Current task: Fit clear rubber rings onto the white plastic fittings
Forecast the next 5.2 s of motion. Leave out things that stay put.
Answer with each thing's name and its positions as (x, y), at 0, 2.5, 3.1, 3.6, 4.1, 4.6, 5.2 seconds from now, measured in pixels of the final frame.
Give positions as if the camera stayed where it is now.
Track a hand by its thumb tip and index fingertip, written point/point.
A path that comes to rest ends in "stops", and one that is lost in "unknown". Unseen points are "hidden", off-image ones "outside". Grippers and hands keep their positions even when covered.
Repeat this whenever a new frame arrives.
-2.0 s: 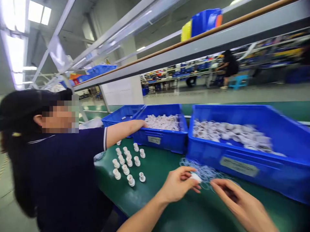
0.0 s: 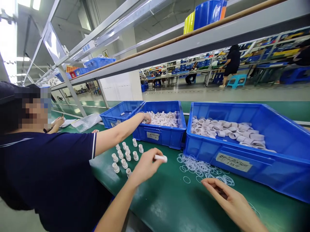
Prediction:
white plastic tube fitting: hidden hidden (197, 182) (202, 192) (209, 183) (206, 183) (199, 183)
white plastic tube fitting: hidden hidden (193, 195) (198, 205) (191, 192) hidden hidden
right hand: (204, 185)/(203, 185) (209, 182)/(204, 182) (207, 179)/(205, 181) (202, 184)/(200, 187) (219, 179)/(217, 182) (210, 179)/(210, 184) (212, 181)/(211, 186)

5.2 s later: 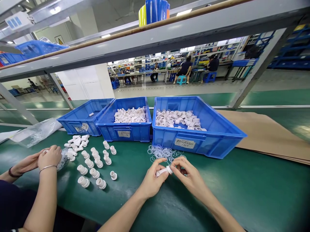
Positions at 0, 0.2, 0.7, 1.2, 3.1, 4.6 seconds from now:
white plastic tube fitting: (164, 171) (165, 171) (167, 168) (168, 166) hidden hidden
white plastic tube fitting: hidden hidden hidden hidden (162, 172) (168, 173)
left hand: (169, 171)/(168, 162) (169, 172)/(171, 166) (166, 167)/(167, 167) (167, 167)/(168, 171) (144, 160)/(142, 165) (171, 170)/(167, 169)
right hand: (172, 166)/(172, 170) (172, 167)/(173, 173) (170, 169)/(172, 173) (171, 167)/(168, 165) (117, 142)/(116, 140) (172, 170)/(174, 174)

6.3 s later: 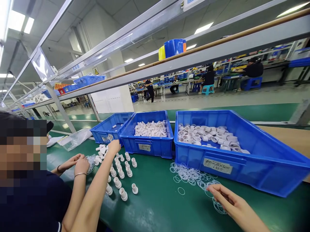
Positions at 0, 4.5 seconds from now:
left hand: (123, 143)/(120, 143) (196, 173)/(195, 171)
right hand: (209, 188)/(209, 193) (204, 185)/(198, 167)

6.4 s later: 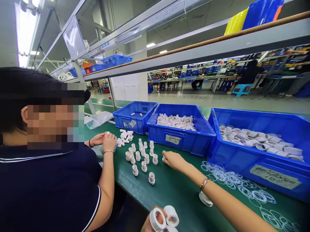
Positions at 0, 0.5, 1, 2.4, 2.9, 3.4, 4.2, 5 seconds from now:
handful of wide white fittings: hidden (160, 217) (170, 225) (151, 197) (158, 210) (163, 208) (157, 210) (160, 222)
wide white flanged fitting: hidden hidden (151, 178) hidden (195, 196) stops
wide white flanged fitting: hidden hidden hidden (156, 155) (172, 176) (189, 182) stops
wide white flanged fitting: hidden hidden hidden hidden hidden (168, 200) (165, 180) (181, 191)
right hand: (166, 160)/(164, 158) (163, 215)/(156, 207) (153, 182)/(150, 177) (156, 157)/(154, 154) (177, 177)/(170, 174) (173, 211)/(168, 203) (166, 184)/(163, 178) (154, 194)/(151, 189)

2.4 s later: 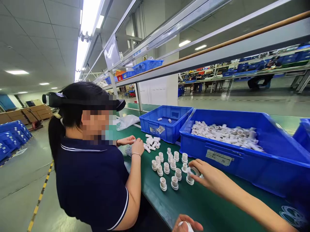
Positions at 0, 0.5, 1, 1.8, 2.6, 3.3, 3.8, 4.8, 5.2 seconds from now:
handful of wide white fittings: (186, 227) outside outside outside outside outside outside outside outside
wide white flanged fitting: (193, 173) (218, 208) (253, 230) stops
wide white flanged fitting: hidden hidden outside (206, 211) outside stops
wide white flanged fitting: hidden hidden hidden hidden (188, 222) (208, 202) (218, 207) stops
wide white flanged fitting: hidden hidden hidden hidden hidden hidden hidden (173, 204) (170, 198)
left hand: (159, 168)/(163, 167) (183, 221)/(191, 223) (196, 220)/(201, 221) (180, 215)/(190, 221) (179, 207)/(186, 207) (144, 141)/(148, 141) (163, 202)/(173, 203) (161, 218)/(171, 222) (153, 217)/(162, 219)
right hand: (192, 175)/(190, 171) (228, 213)/(215, 204) outside (209, 217)/(204, 207) (190, 224)/(185, 215) (209, 207)/(203, 193) (237, 228)/(228, 221) (175, 213)/(171, 207) (174, 205)/(170, 193)

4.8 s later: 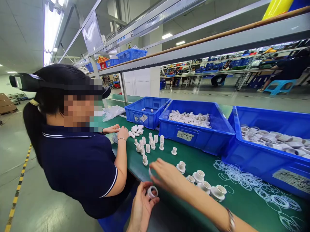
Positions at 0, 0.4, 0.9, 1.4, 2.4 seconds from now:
handful of wide white fittings: (153, 192) (147, 193) (159, 176) (148, 148) hidden
wide white flanged fitting: (152, 171) (151, 169) (162, 174) (176, 181) (176, 182)
left hand: (144, 182)/(150, 183) (137, 183)/(144, 183) (152, 176)/(151, 173) (140, 143)/(141, 142) (173, 163)/(180, 162)
right hand: (153, 176)/(151, 173) (153, 173)/(150, 165) (158, 175)/(156, 174) (148, 148)/(149, 147) (201, 200)/(195, 202)

